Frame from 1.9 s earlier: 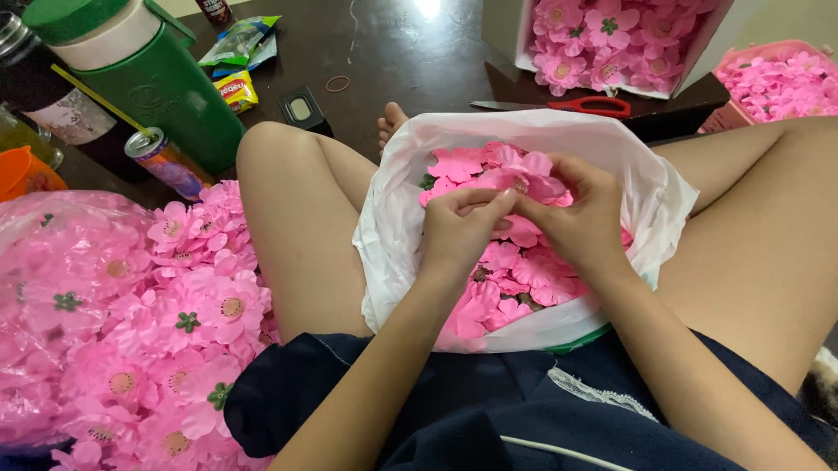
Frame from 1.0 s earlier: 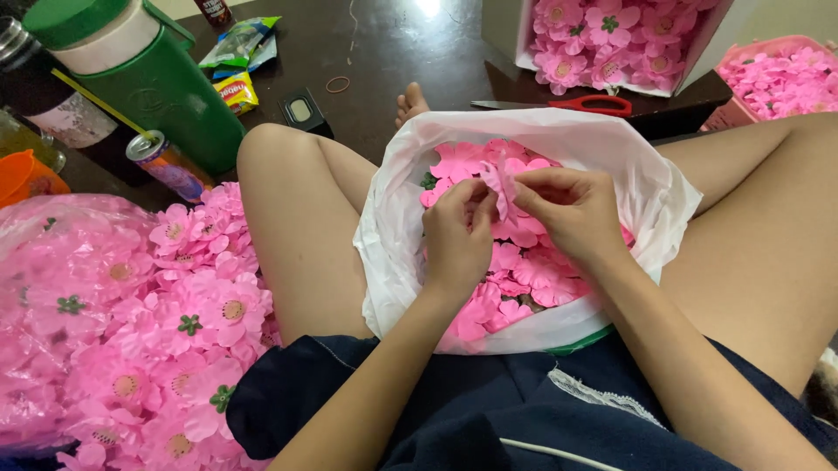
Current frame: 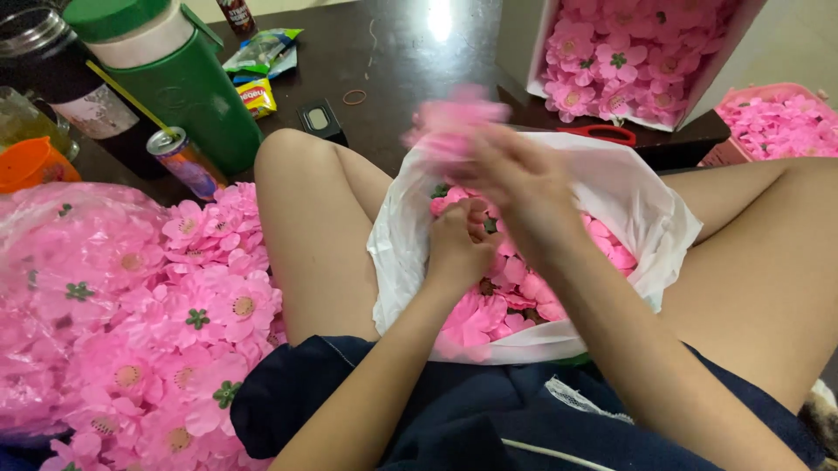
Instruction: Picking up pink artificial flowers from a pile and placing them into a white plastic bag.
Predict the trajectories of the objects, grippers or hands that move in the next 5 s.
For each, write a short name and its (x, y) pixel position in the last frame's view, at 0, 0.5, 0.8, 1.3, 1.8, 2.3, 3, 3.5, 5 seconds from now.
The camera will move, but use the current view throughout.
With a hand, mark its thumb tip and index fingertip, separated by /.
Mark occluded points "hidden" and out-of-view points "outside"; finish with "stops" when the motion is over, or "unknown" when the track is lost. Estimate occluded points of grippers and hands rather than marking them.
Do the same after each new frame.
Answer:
pink artificial flower with green calyx: (454, 127) (202, 328) stops
white plastic bag of petals: (526, 249) (526, 249) (526, 249) (517, 240) (511, 241) (519, 243) (560, 227) stops
pink artificial flower with stamen center: hidden hidden hidden hidden hidden hidden (559, 164) (576, 150) (587, 155)
left hand: (498, 237)/(481, 210) (495, 232)/(493, 216) (464, 200)/(466, 189) (505, 215)/(490, 191) (502, 209)/(477, 175) (487, 195)/(474, 139) (553, 162)/(540, 162) (523, 156)/(510, 137) (481, 183)/(477, 173)
right hand: (469, 137)/(462, 126) (551, 163)/(543, 157) (566, 178)/(561, 175) (563, 158)/(555, 158) (547, 180)/(540, 177) (548, 192)/(544, 187) (556, 172)/(559, 160) (578, 161)/(588, 150) (593, 154)/(592, 144)

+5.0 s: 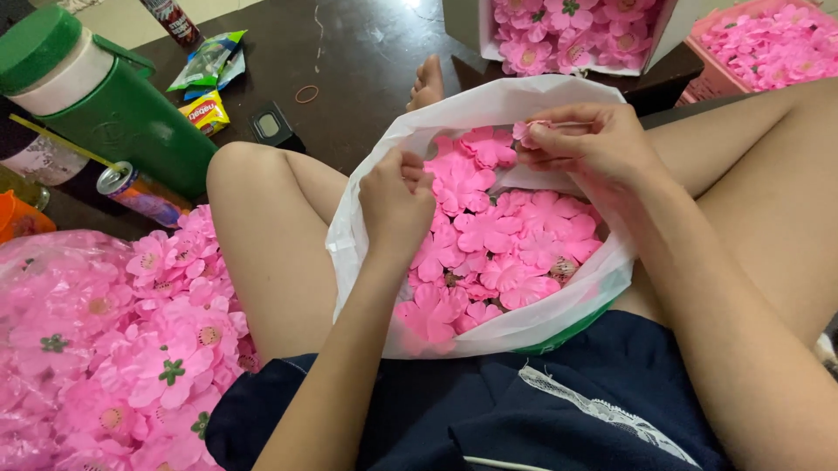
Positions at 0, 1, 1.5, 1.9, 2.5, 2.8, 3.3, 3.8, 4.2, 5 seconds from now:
pink artificial flower with stamen center: (528, 132) (519, 122) (519, 120) (496, 133) (539, 110) (487, 147) (485, 161) (491, 149) (503, 148) (542, 125)
pink fabric petal layer: (456, 181) (473, 155) (481, 163) (478, 170) (507, 123) hidden hidden hidden hidden hidden
left hand: (428, 179)/(421, 169) (452, 142)/(439, 134) (479, 137)/(467, 150) (469, 146)/(459, 162) (456, 129)/(470, 132) (459, 137)/(458, 137) (459, 137)/(455, 134) (469, 132)/(471, 126) (482, 136)/(488, 135) (505, 146)/(459, 129)
right hand: (532, 131)/(532, 119) (532, 116)/(529, 116) (500, 159)/(516, 105) (478, 181)/(492, 111) (515, 125)/(544, 82) (474, 173)/(487, 130) (467, 186)/(478, 155) (472, 171)/(488, 142) (481, 161)/(514, 147) (529, 122)/(544, 112)

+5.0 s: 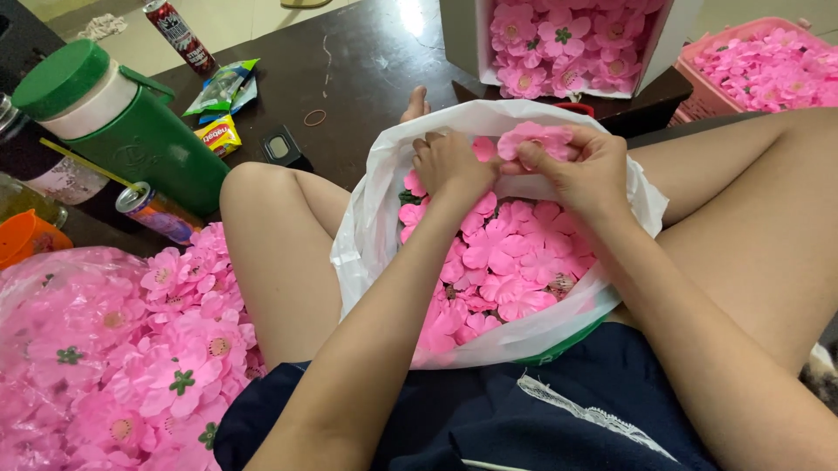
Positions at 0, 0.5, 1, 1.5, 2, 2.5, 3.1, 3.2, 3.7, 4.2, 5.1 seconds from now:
pink artificial flower with stamen center: (533, 144) (526, 149) (523, 135) (537, 136) (533, 130) (535, 126) (473, 180) (474, 179) (481, 165) (482, 163) (488, 151)
pink fabric petal layer: hidden (457, 157) (483, 160) (467, 170) (488, 164) (485, 160) (468, 147) (469, 146) hidden hidden hidden
left hand: (500, 164)/(456, 148) (433, 148)/(444, 141) (477, 153)/(463, 184) (456, 165)/(452, 159) (466, 175)/(459, 164) (481, 160)/(489, 160) (462, 156)/(459, 151) (461, 156)/(459, 151) (463, 168)/(465, 158) (451, 145)/(463, 156) (479, 159)/(473, 149)
right hand: (520, 141)/(534, 132) (519, 153)/(524, 149) (504, 160)/(525, 135) (500, 157)/(540, 114) (502, 156)/(536, 111) (512, 140)/(539, 109) (467, 180)/(478, 163) (468, 178)/(478, 159) (473, 172)/(503, 151) (482, 169)/(503, 128) (475, 170)/(534, 99)

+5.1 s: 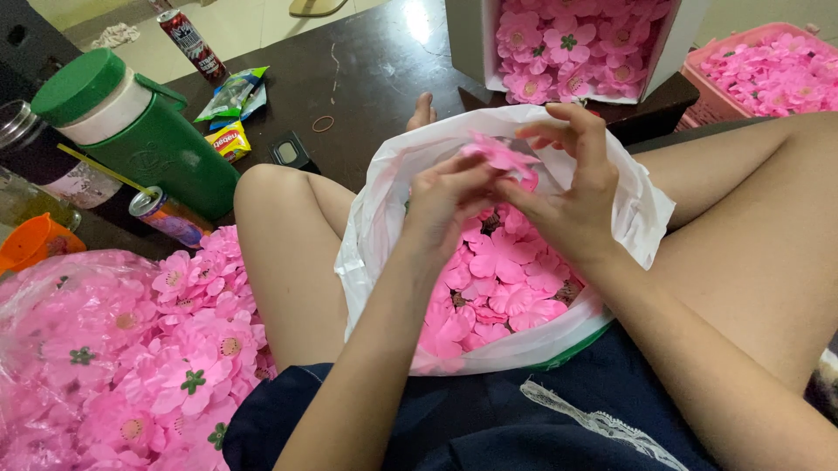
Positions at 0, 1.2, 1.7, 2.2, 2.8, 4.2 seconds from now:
pink artificial flower with stamen center: (500, 157) (371, 206) (400, 207) (401, 207) (405, 214) (447, 245)
small green plastic calyx: hidden (415, 192) (415, 189) (411, 196) (410, 204) (443, 233)
left hand: (490, 165)/(484, 155) (363, 225)/(361, 212) (399, 224)/(391, 208) (407, 220)/(400, 207) (402, 219)/(397, 217) (435, 261)/(424, 260)
right hand: (487, 176)/(547, 106) (418, 194)/(424, 183) (427, 193)/(412, 176) (427, 202)/(412, 182) (427, 213)/(409, 198) (458, 241)/(438, 228)

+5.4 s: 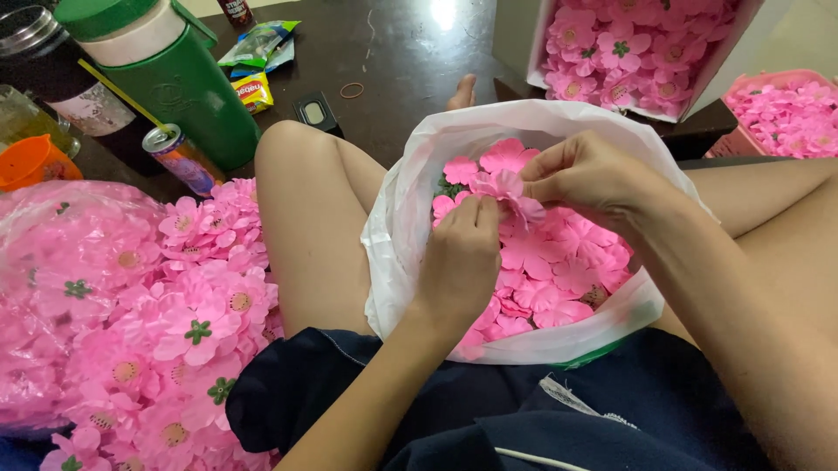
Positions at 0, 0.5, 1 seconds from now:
pink artificial flower with stamen center: (505, 195) (488, 197) (496, 201)
left hand: (477, 226)/(494, 211) (477, 210)/(493, 222) (493, 213)/(503, 223)
right hand: (517, 199)/(516, 192) (486, 203)/(484, 190) (544, 146)/(531, 140)

